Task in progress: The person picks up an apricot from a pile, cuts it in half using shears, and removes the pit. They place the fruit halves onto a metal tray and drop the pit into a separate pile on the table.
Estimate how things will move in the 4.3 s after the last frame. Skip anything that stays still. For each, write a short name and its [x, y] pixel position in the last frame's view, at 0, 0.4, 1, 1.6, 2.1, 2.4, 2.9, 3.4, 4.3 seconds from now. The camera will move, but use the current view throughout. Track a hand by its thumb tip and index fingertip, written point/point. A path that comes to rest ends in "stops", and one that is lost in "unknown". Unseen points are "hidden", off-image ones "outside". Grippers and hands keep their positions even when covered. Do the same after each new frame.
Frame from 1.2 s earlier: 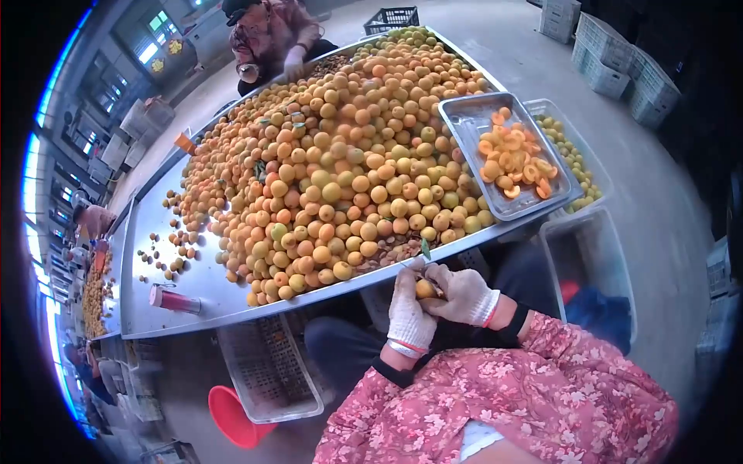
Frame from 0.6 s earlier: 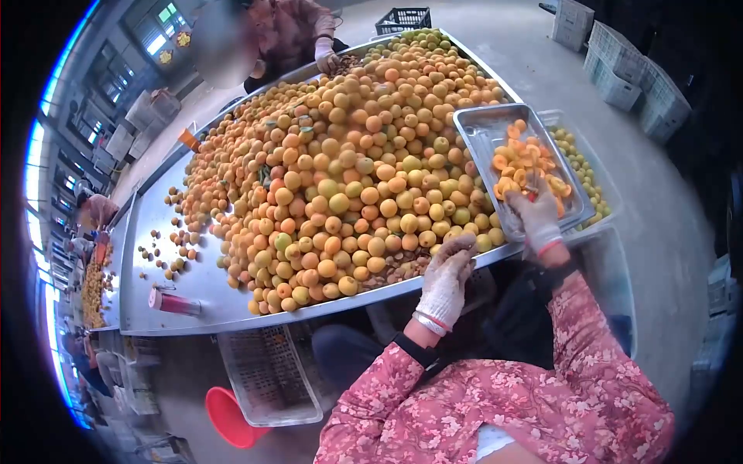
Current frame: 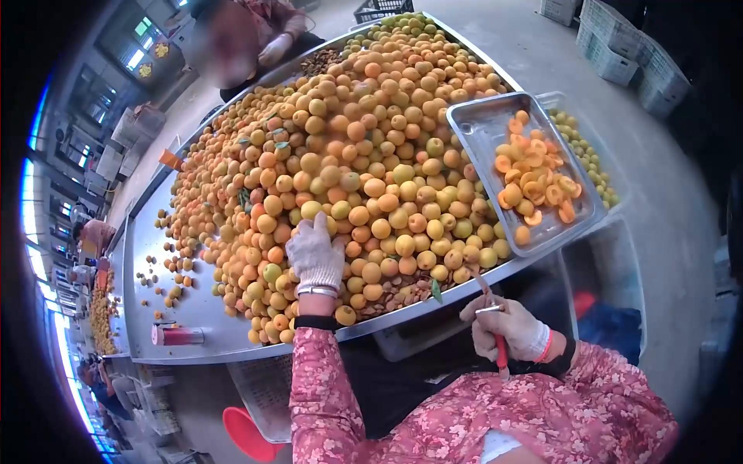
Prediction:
yellow-green apricot: [326, 226] [324, 236] [400, 364] [423, 393] [421, 383] [416, 370] [413, 372] [414, 381] [418, 365]
red-handled cutting shears: [495, 319] [479, 334] [435, 364] [444, 388] [441, 369] [446, 368] [442, 380] [442, 376] [438, 364]
left hand: [336, 239]/[322, 216] [336, 241]/[313, 225] [369, 361]/[407, 337] [402, 390]/[427, 367] [410, 373]/[425, 362] [379, 358]/[413, 346] [371, 365]/[412, 351] [423, 387]/[415, 348] [392, 366]/[423, 338]
right hand: [481, 317]/[467, 319] [469, 347]/[466, 355] [431, 383]/[436, 368] [437, 403]/[449, 390] [438, 373]/[442, 397] [446, 375]/[445, 389] [438, 395]/[442, 394] [436, 392]/[445, 383] [432, 382]/[438, 370]

